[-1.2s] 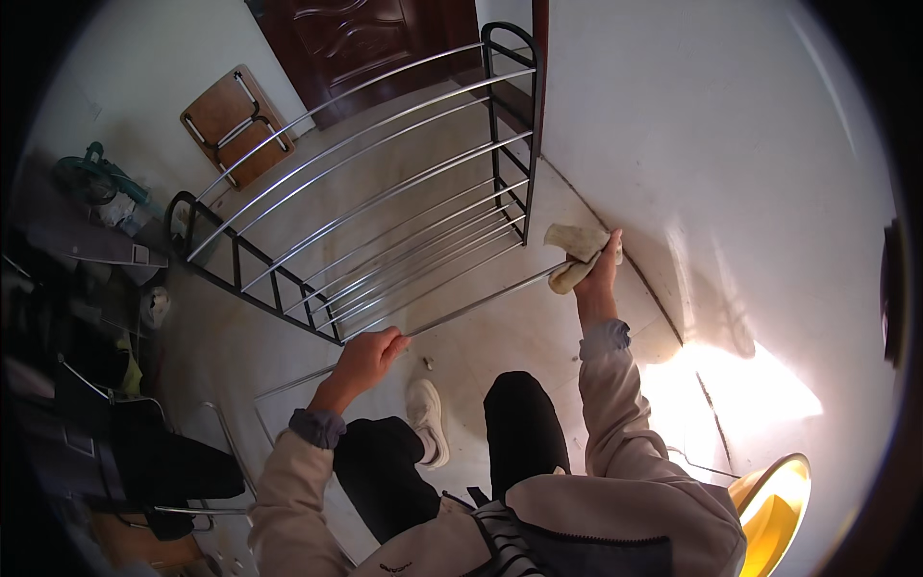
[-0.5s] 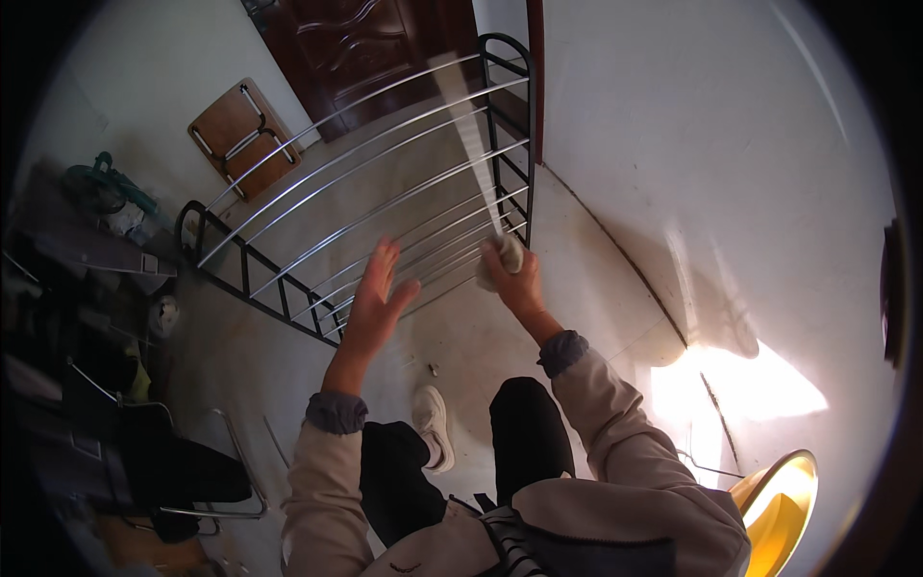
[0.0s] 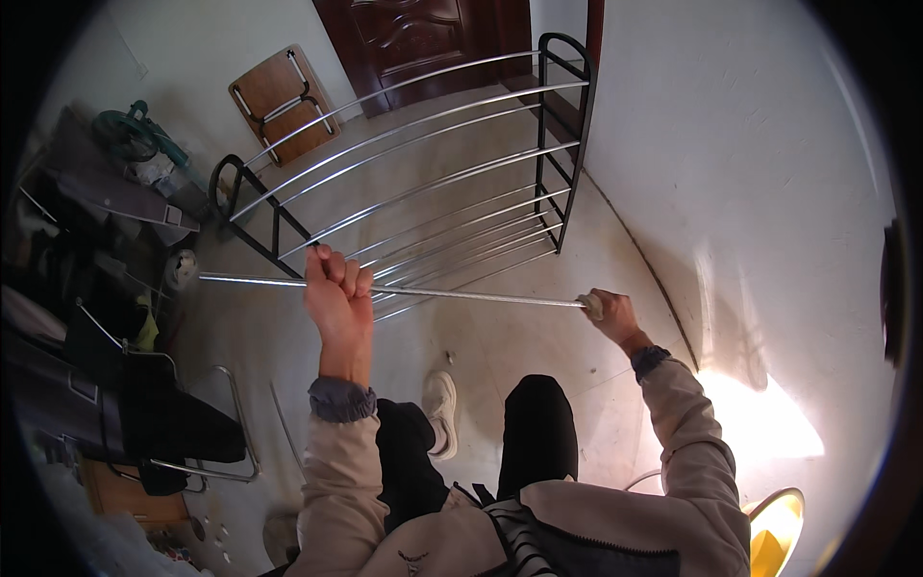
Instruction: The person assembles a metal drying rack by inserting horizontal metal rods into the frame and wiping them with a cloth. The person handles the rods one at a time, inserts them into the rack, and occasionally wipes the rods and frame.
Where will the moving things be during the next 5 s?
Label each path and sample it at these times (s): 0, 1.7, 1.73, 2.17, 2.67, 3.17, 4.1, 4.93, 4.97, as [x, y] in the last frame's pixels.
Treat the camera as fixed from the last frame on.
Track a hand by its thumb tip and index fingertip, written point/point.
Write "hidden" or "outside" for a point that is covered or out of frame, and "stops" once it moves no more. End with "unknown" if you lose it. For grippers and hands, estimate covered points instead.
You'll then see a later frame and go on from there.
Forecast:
silver metal rod: [404, 291] [402, 282] [394, 286] [381, 279] [358, 228] [445, 304] [438, 303] [454, 305] [450, 310]
pale yellow cloth: [593, 304] [495, 319] [513, 321] [477, 318] [618, 288] [555, 261] [554, 260] [539, 269] [550, 259]
left hand: [307, 243]/[325, 254] [366, 238]/[379, 251] [353, 243]/[366, 256] [357, 248]/[370, 260] [357, 225]/[348, 215] [460, 314]/[443, 305] [406, 332]/[391, 336] [428, 329]/[416, 333] [425, 333]/[412, 337]
right hand: [581, 307]/[585, 301] [480, 318]/[487, 302] [491, 317]/[498, 302] [474, 317]/[480, 297] [631, 263]/[622, 258] [587, 210]/[563, 225] [585, 215]/[567, 229] [573, 216]/[551, 225] [587, 211]/[565, 220]

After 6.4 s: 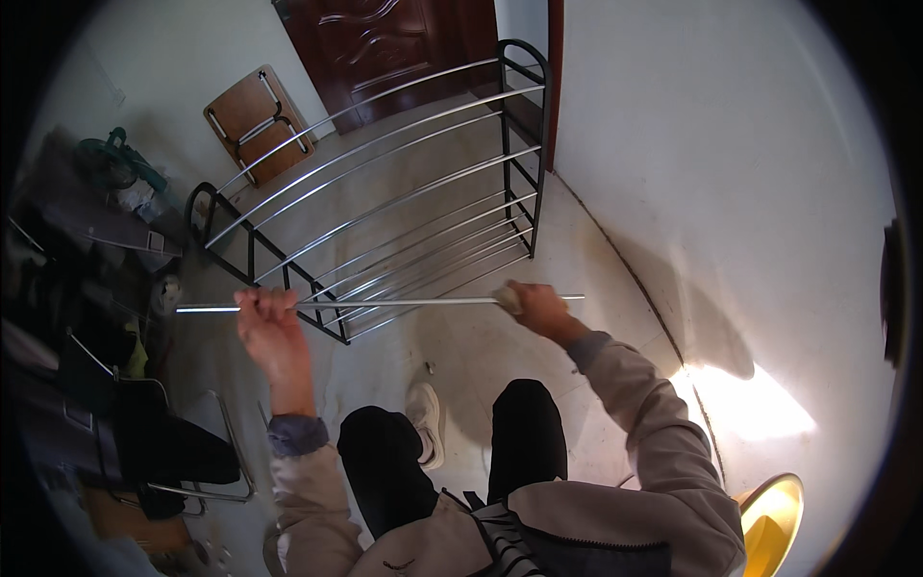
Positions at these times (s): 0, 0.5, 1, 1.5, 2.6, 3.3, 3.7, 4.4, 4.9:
silver metal rod: [375, 303] [355, 311] [420, 288] [408, 249] [387, 255] [237, 336] [248, 344] [286, 303] [288, 306]
pale yellow cloth: [508, 299] [582, 309] [511, 287] [474, 260] [476, 254] [468, 269] [329, 256] [307, 269] [315, 268]
left hand: [242, 291]/[261, 300] [226, 349]/[242, 361] [334, 307]/[348, 306] [329, 269]/[337, 268] [320, 270]/[332, 267] [191, 330]/[203, 342] [242, 314]/[245, 312] [286, 270]/[295, 275] [287, 269]/[293, 276]
right hand: [501, 308]/[505, 292] [571, 313]/[571, 313] [519, 248]/[516, 251] [476, 223]/[476, 225] [469, 223]/[467, 227] [460, 262]/[452, 257] [329, 263]/[333, 256] [300, 270]/[306, 270] [311, 273]/[321, 272]

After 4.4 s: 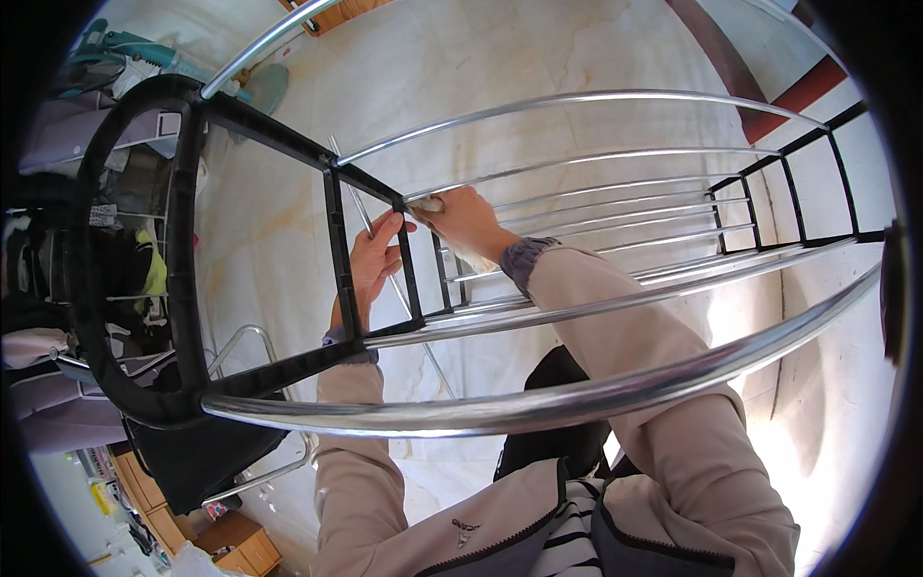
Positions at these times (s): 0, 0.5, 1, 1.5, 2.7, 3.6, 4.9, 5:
silver metal rod: [391, 277] [396, 283] [395, 278] [392, 279] [394, 292] [250, 376] stops
pale yellow cloth: [431, 211] [443, 205] [427, 210] [452, 218] [494, 228] [113, 204] [112, 364] [140, 396]
left hand: [394, 214]/[407, 218] [394, 213]/[404, 221] [393, 213]/[405, 222] [392, 213]/[404, 222] [396, 215]/[404, 219] [272, 342]/[245, 286] [272, 336]/[259, 285] [270, 334]/[259, 285]
right hand: [420, 214]/[427, 208] [437, 216]/[451, 211] [435, 217]/[436, 210] [453, 218]/[465, 213] [486, 240]/[484, 206] unknown

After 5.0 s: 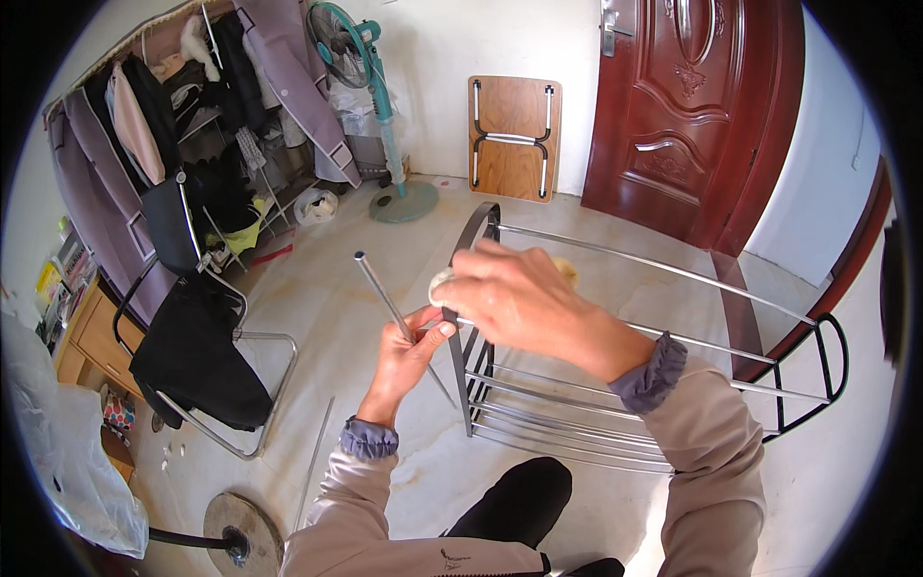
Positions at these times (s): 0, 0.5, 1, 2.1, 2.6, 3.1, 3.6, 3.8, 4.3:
pale yellow cloth: [443, 284] [465, 233] [477, 228] [476, 223] [472, 250] [439, 288] [533, 240] [533, 247] [549, 303]
right hand: [461, 293]/[461, 293] [473, 247]/[472, 247] [471, 238]/[466, 236] [477, 235]/[475, 228] [479, 269]/[480, 265] [460, 304]/[460, 304] [486, 196]/[491, 204] [486, 196]/[495, 203] [469, 342]/[465, 327]

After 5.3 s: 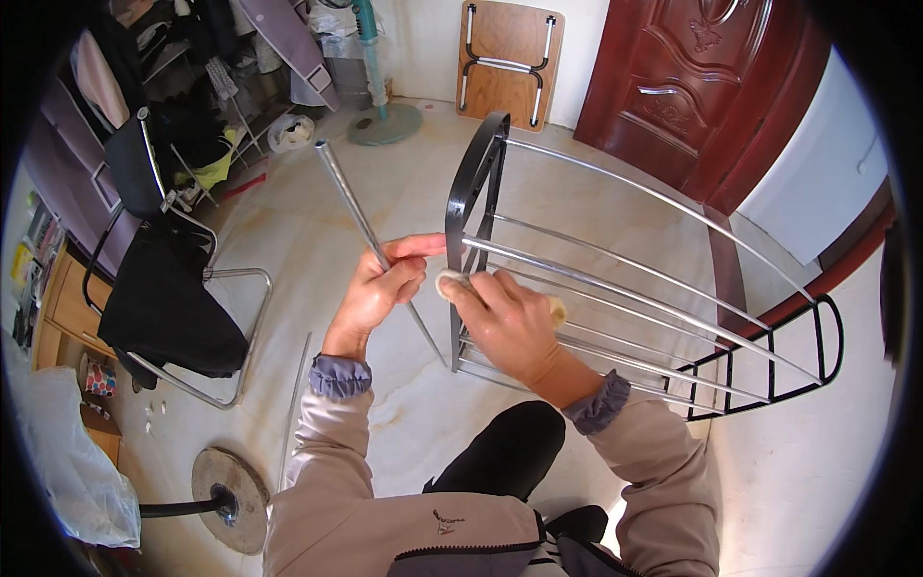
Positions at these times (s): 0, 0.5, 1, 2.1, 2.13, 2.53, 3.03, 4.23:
silver metal rod: [387, 267] [386, 272] [319, 299] [561, 417] [564, 416] [572, 418] [575, 394] [614, 395]
pale yellow cloth: [454, 284] [448, 270] hidden [618, 459] [619, 457] [627, 452] [617, 421] [661, 424]
left hand: [417, 264]/[445, 242] [413, 267]/[439, 243] [335, 264]/[354, 249] [443, 370]/[450, 366] [453, 371]/[463, 366] [478, 388]/[488, 391] [485, 377]/[493, 381] [483, 393]/[493, 381]
right hand: [469, 301]/[455, 282] [462, 285]/[453, 272] [533, 396]/[545, 397] [638, 430]/[624, 423] [641, 430]/[628, 425] [647, 426]/[637, 425] [637, 393]/[628, 394] [683, 388]/[671, 386]

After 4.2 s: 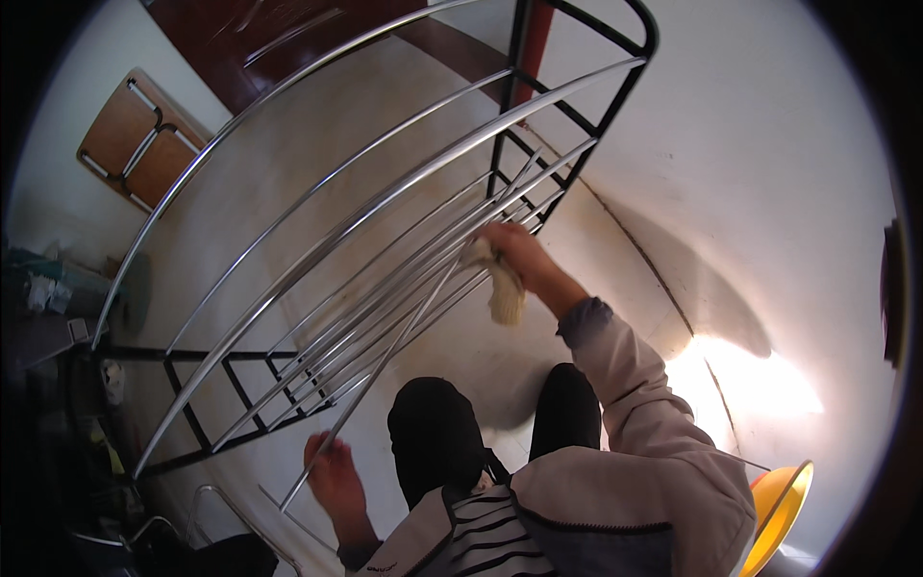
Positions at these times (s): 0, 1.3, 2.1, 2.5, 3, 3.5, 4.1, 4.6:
silver metal rod: [410, 329] [361, 261] [379, 256] [376, 275] [376, 278] [376, 274] hidden hidden
pale yellow cloth: [500, 283] [481, 217] [464, 231] [458, 234] [458, 238] [501, 247] [538, 283] [529, 318]
left hand: [313, 458]/[314, 437] [279, 326]/[285, 319] [275, 338]/[281, 330] [272, 345]/[281, 337] [273, 347]/[281, 339] [275, 370]/[282, 358] [337, 486]/[332, 480] [383, 486]/[387, 482]
right hand: [480, 230]/[471, 239] [465, 178]/[456, 184] [450, 192]/[440, 201] [442, 193]/[436, 203] [444, 196]/[438, 204] [486, 193]/[469, 203] [515, 240]/[505, 247] [516, 270]/[494, 292]

